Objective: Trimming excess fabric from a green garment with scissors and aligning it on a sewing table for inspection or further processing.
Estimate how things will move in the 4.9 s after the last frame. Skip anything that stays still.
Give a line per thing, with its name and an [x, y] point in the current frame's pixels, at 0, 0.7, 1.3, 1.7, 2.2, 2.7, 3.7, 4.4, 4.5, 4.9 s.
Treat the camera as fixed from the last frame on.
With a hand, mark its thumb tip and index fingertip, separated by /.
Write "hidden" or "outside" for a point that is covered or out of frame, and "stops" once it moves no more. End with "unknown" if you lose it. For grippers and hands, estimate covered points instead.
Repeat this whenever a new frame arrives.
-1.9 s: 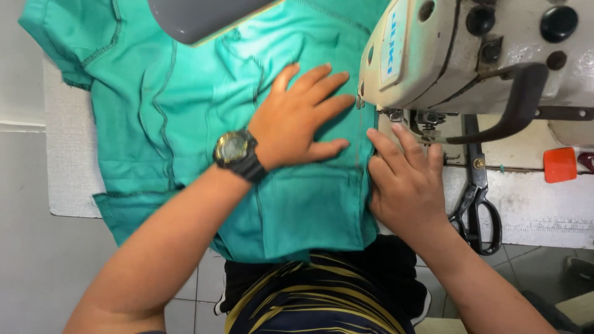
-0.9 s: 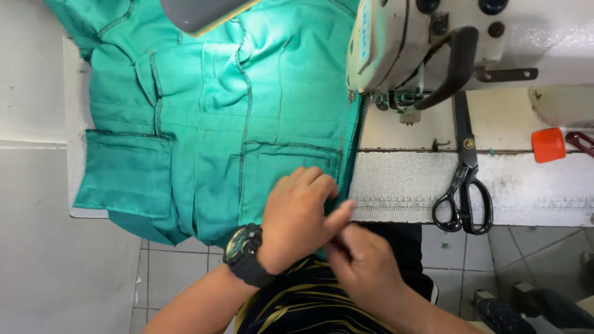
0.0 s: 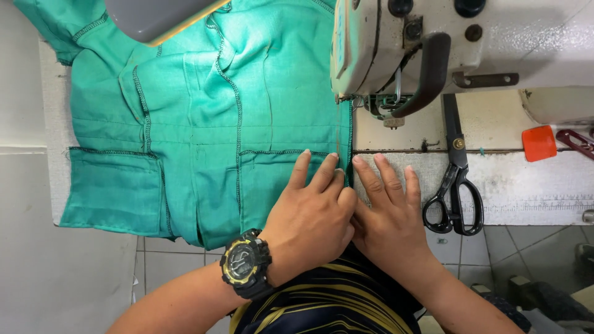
left hand: [349, 215]/[343, 200] [354, 212]/[351, 191] [329, 175]/[335, 145] [324, 148]/[340, 129] [322, 154]/[328, 142] [319, 154]/[329, 138] [333, 214]/[331, 193] [334, 209]/[325, 202] [336, 211]/[326, 201] [338, 177]/[340, 150]
right hand: [345, 210]/[343, 189] [354, 201]/[345, 184] [341, 191]/[355, 185] [339, 168]/[356, 163] [342, 169]/[355, 164] [342, 167]/[355, 163] [358, 196]/[352, 183] [357, 211]/[351, 196] [356, 211]/[350, 195] [342, 210]/[345, 203]

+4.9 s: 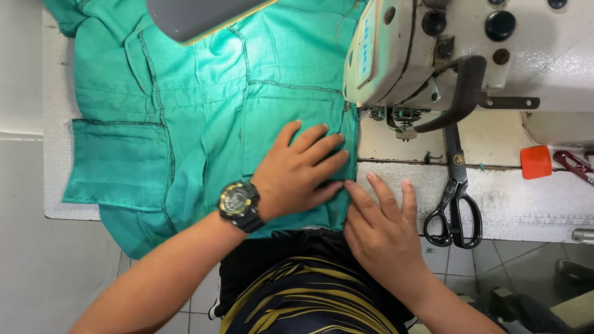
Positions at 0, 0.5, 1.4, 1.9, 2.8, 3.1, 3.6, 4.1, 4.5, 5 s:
green garment: [213, 116] [211, 111] [209, 111] [205, 110] [207, 112] [210, 112] [208, 112] [206, 112] [203, 97] [203, 93]
left hand: [344, 183]/[348, 157] [337, 181]/[340, 149] [344, 193]/[337, 177] [330, 170]/[332, 165] [337, 178]/[336, 176] [350, 182]/[349, 182] [338, 178]/[340, 168] [339, 174]/[339, 162] [340, 136]/[334, 120] [339, 127]/[335, 110]
right hand: [347, 217]/[349, 209] [344, 206]/[342, 197] [354, 204]/[353, 192] [349, 179]/[359, 173] [353, 195]/[354, 188] [355, 205]/[357, 192] [343, 208]/[346, 196] [342, 198]/[347, 188] [335, 161]/[344, 148] [337, 158]/[347, 147]

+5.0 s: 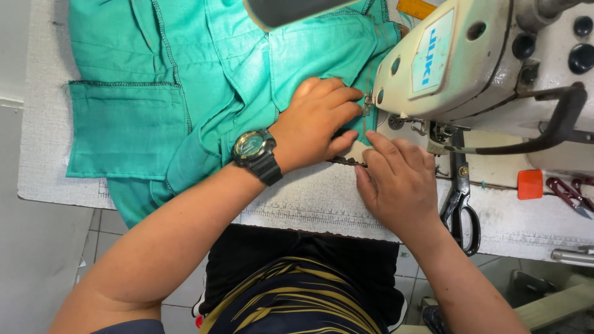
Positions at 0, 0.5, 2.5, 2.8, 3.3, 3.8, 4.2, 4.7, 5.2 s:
green garment: [221, 79] [216, 65] [153, 97] [150, 102] [127, 115] [123, 120] [122, 120] [160, 129] [157, 145]
large black scissors: [461, 186] [461, 186] [461, 186] [462, 184] [350, 243] [298, 202] [296, 200] [350, 207] [363, 208]
left hand: [359, 132]/[357, 114] [357, 100]/[368, 80] [280, 105]/[245, 56] [296, 128]/[293, 91] [258, 148]/[248, 108] [262, 163]/[251, 119] [261, 164]/[251, 120] [318, 272]/[315, 271] [283, 135]/[291, 118]
right hand: [356, 163]/[367, 153] [540, 174]/[533, 173] [583, 242]/[579, 230] [446, 230]/[457, 196] [369, 304]/[366, 256] [303, 258]/[315, 212] [298, 257]/[314, 211] [349, 272]/[366, 221] [360, 268]/[376, 218]

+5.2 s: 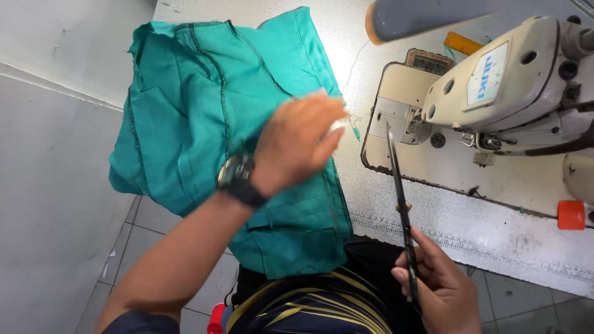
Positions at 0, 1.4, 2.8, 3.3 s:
green garment: [237, 139] [230, 136] [263, 124] [251, 129]
large black scissors: [405, 213] [427, 231] [510, 219] [510, 219]
left hand: [340, 140]/[349, 127] [314, 124]/[327, 100] unknown
right hand: [396, 274]/[414, 228] [421, 293]/[439, 250] [356, 245]/[380, 194] [324, 156]/[347, 108]

